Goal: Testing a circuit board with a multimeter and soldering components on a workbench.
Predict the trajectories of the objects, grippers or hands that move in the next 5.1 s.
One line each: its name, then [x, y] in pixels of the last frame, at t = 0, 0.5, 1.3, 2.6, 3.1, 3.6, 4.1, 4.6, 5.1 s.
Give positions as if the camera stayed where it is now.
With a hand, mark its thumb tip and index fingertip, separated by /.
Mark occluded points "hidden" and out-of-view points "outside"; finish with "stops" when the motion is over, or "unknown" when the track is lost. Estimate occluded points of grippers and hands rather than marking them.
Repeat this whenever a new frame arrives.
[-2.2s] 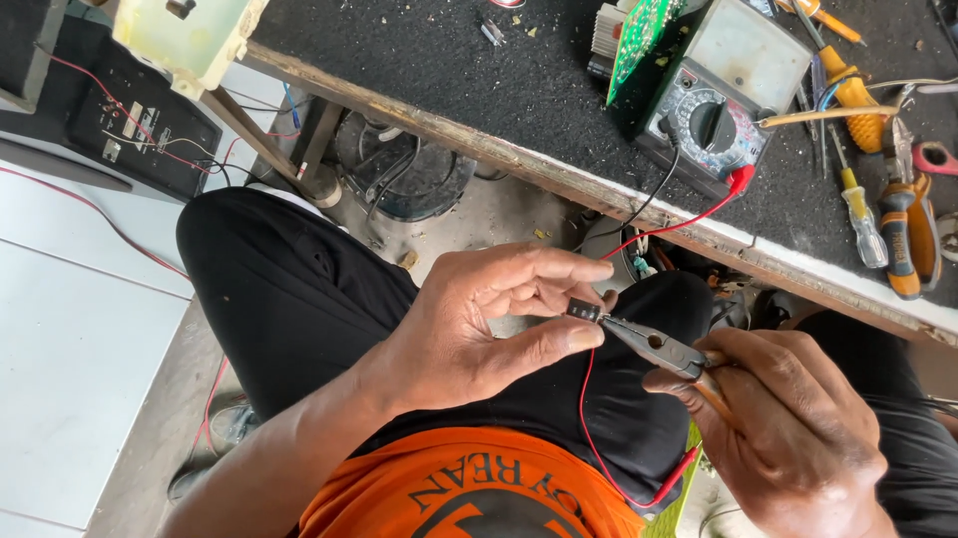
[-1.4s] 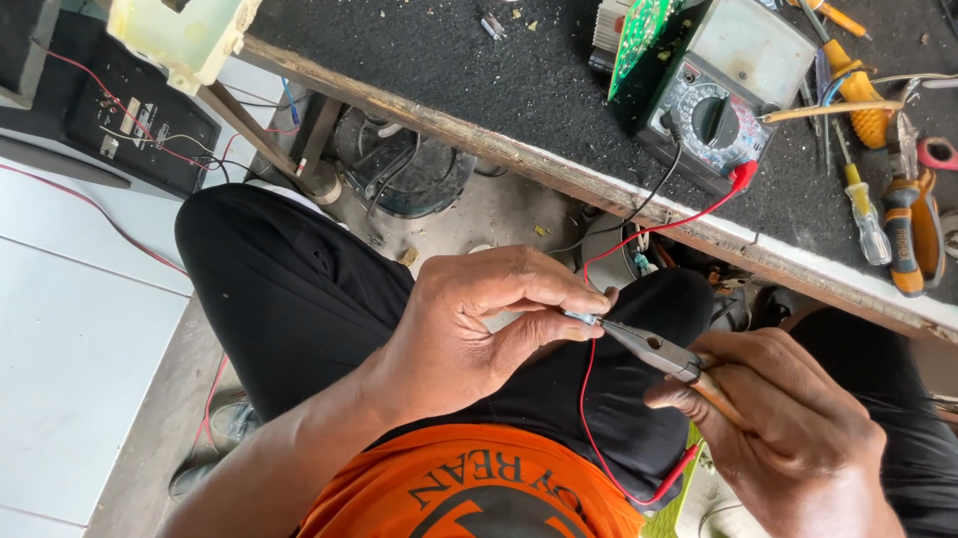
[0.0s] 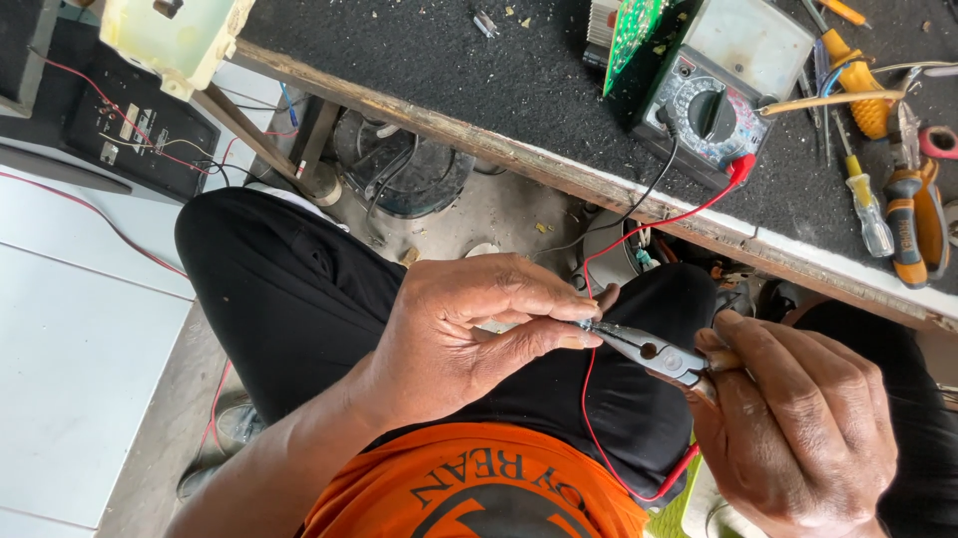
right hand: [688, 376]/[713, 359] [682, 377]/[707, 368] [680, 372]/[704, 363] [683, 370]/[717, 375] [701, 374]/[711, 369] [692, 391]/[705, 372] [688, 390]/[708, 376] [684, 377]/[710, 382] [682, 362]/[703, 366]

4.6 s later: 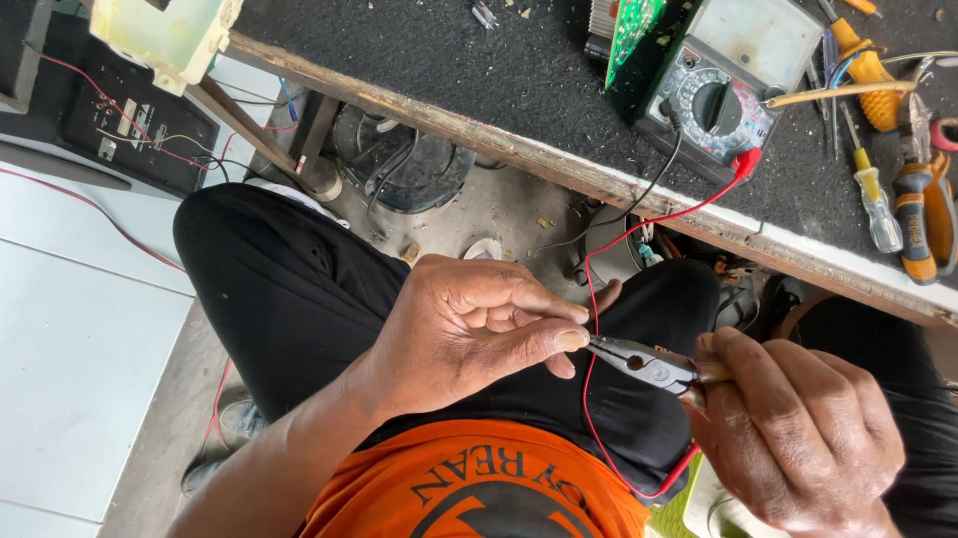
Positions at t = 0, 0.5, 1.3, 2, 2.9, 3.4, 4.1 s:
needle-nose pliers with orange handles: [669, 371] [663, 361] [656, 365] [649, 361] [687, 368] [644, 354] [928, 377]
small black capacitor: hidden hidden [581, 325] [582, 324] [566, 303] [581, 317] [576, 312]
left hand: [575, 343]/[580, 320] [564, 338]/[574, 316] [585, 351]/[590, 313] [587, 348]/[584, 317] [560, 317]/[577, 300] [575, 326]/[594, 312] [561, 324]/[586, 312]
right hand: [686, 377]/[713, 381] [684, 362]/[706, 365] [632, 383]/[657, 371] [628, 357]/[663, 381] [658, 377]/[647, 365] [618, 356]/[643, 356] [875, 358]/[812, 353]

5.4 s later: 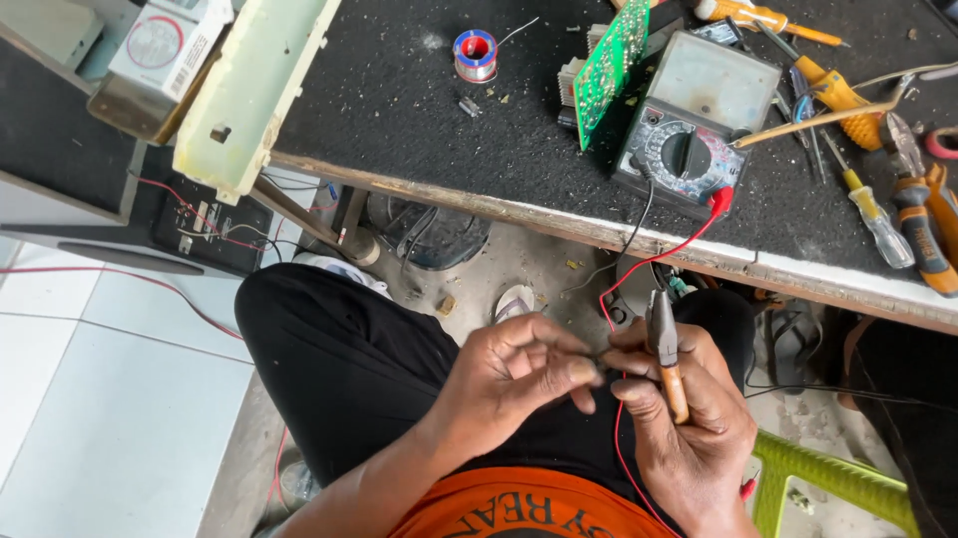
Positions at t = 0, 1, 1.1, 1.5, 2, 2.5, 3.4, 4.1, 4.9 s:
needle-nose pliers with orange handles: [665, 347] [530, 410] [529, 405] [525, 402] stops
small black capacitor: [596, 360] [515, 153] [513, 152] [509, 141] [515, 180] [518, 186] [506, 141] stops
left hand: [587, 376]/[588, 363] [493, 143]/[500, 136] [503, 160]/[506, 130] [500, 151]/[504, 127] [501, 195]/[511, 154] [505, 192]/[516, 169] [497, 152]/[495, 121] [460, 110]/[471, 87] [465, 139]/[471, 101]
right hand: [621, 388]/[610, 362] [523, 427]/[534, 436] [522, 422]/[534, 431] [519, 419]/[534, 431] [516, 416]/[530, 430] stops

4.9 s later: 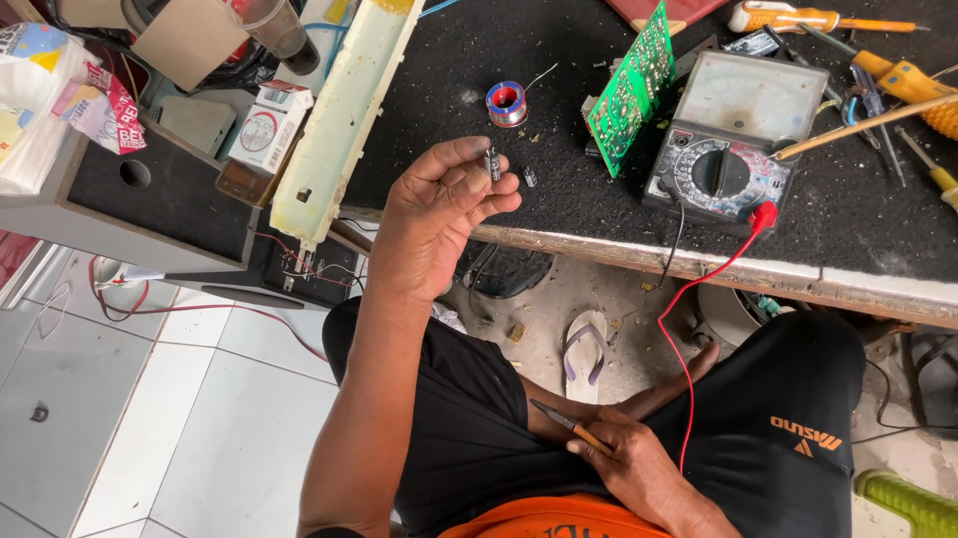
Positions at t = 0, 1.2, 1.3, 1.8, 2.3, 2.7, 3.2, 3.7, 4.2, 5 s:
needle-nose pliers with orange handles: [575, 427] [574, 427] [574, 426] [574, 427] [574, 428] [592, 419] [676, 389] [649, 372] [652, 377] [669, 384]
small black capacitor: [493, 164] [509, 219] [511, 221] [517, 223] [499, 180] [496, 176] [555, 313] [586, 337] [594, 336] [608, 353]
left hand: [482, 181]/[488, 148] [500, 207]/[499, 189] [500, 206]/[504, 191] [500, 205]/[514, 191] [504, 194]/[496, 159] [496, 187]/[499, 161] [566, 331]/[561, 305] [597, 358]/[596, 335] [605, 352]/[599, 341] [614, 373]/[609, 351]
right hand: [571, 442]/[583, 455] [568, 442]/[577, 451] [569, 442]/[580, 452] [569, 443]/[575, 448] [568, 442]/[581, 453] [583, 435]/[612, 457] [661, 414]/[654, 401] [643, 404]/[639, 388] [638, 393]/[669, 412] [651, 394]/[664, 388]

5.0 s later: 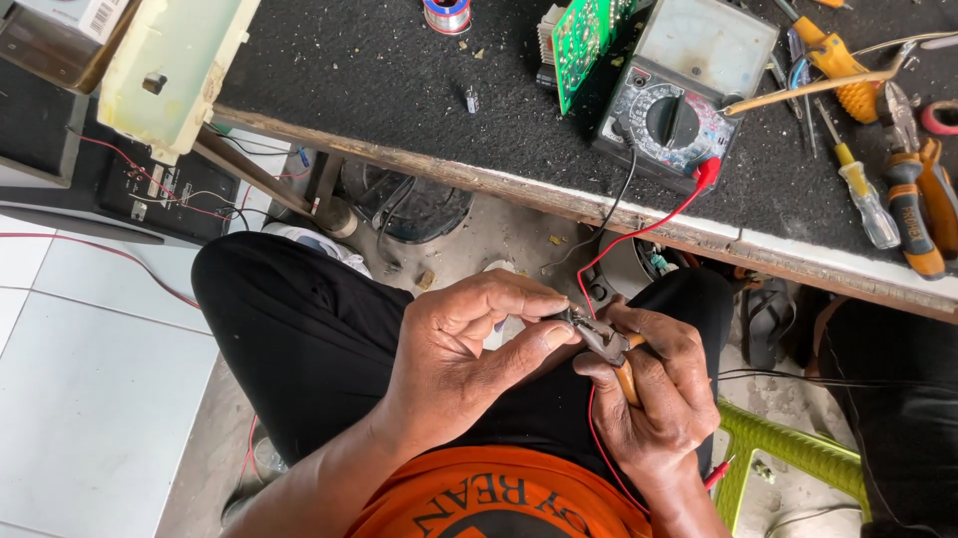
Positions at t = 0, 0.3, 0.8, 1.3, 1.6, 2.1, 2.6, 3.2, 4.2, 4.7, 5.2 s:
needle-nose pliers with orange handles: [608, 345] [610, 349] [620, 354] [611, 356] [610, 357] [609, 357] [619, 360] [620, 364] [643, 377] [642, 379] [637, 382]
small black capacitor: [560, 315] [563, 321] [569, 322] [565, 326] [566, 329] [563, 331] [563, 326] [562, 332] [563, 343] [571, 349] [560, 345]
left hand: [563, 337]/[559, 313] [564, 342]/[562, 318] [552, 338]/[566, 313] [554, 337]/[563, 320] [555, 341]/[561, 323] [574, 346]/[568, 314] [554, 339]/[576, 314] [555, 345]/[573, 320] [559, 351]/[569, 336] [564, 355]/[572, 344] [545, 353]/[570, 355]
right hand: [591, 357]/[601, 349] [593, 358]/[593, 356] [599, 371]/[595, 357] [591, 379]/[597, 364] [592, 378]/[597, 366] [594, 375]/[585, 375] [598, 379]/[610, 361] [595, 376]/[623, 375] [619, 393]/[653, 390] [625, 381]/[659, 384] [635, 373]/[656, 389]

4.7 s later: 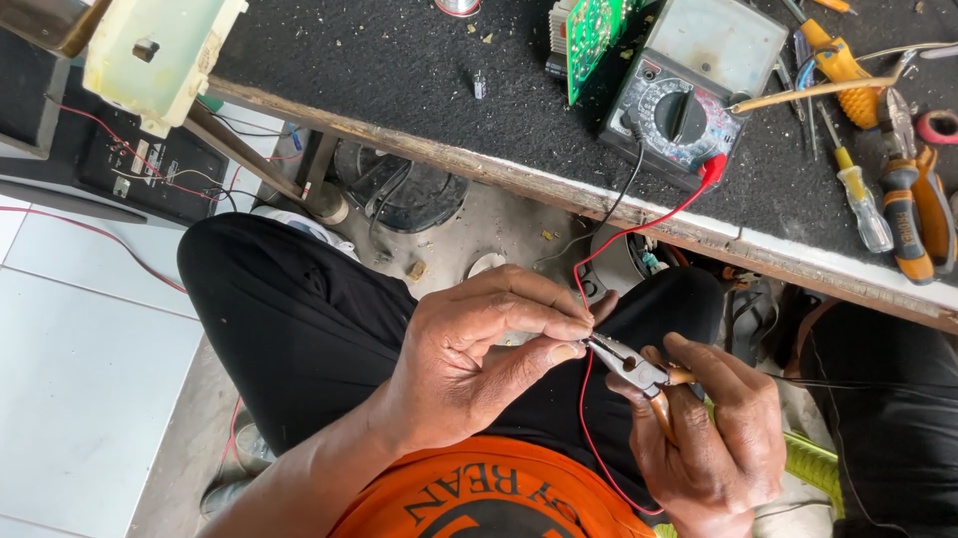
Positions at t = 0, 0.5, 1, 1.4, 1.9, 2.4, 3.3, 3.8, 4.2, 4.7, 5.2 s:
needle-nose pliers with orange handles: [644, 374] [637, 376] [630, 385] [620, 378] [623, 378] [616, 381] [618, 388] [637, 382] [793, 283] [846, 232] [813, 187]
small black capacitor: [579, 341] [569, 336] [558, 331] [557, 335] [548, 332] [551, 340] hidden hidden [422, 110] [440, 54] hidden
left hand: [573, 347]/[581, 335] [555, 343]/[578, 347] [556, 348]/[571, 299] [553, 332]/[562, 325] [555, 356]/[565, 319] [530, 324]/[558, 332] [536, 336]/[561, 351] [484, 307]/[514, 339] [422, 115]/[424, 101] [439, 53]/[444, 42] [441, 36]/[440, 34]
right hand: [627, 374]/[660, 379] [636, 367]/[656, 383] [619, 404]/[645, 403] [607, 408]/[611, 397] [599, 397]/[634, 405] [597, 411]/[620, 403] [605, 421]/[601, 430] [622, 420]/[618, 426] [760, 307]/[781, 303] [812, 254]/[839, 263] [783, 204]/[823, 218]

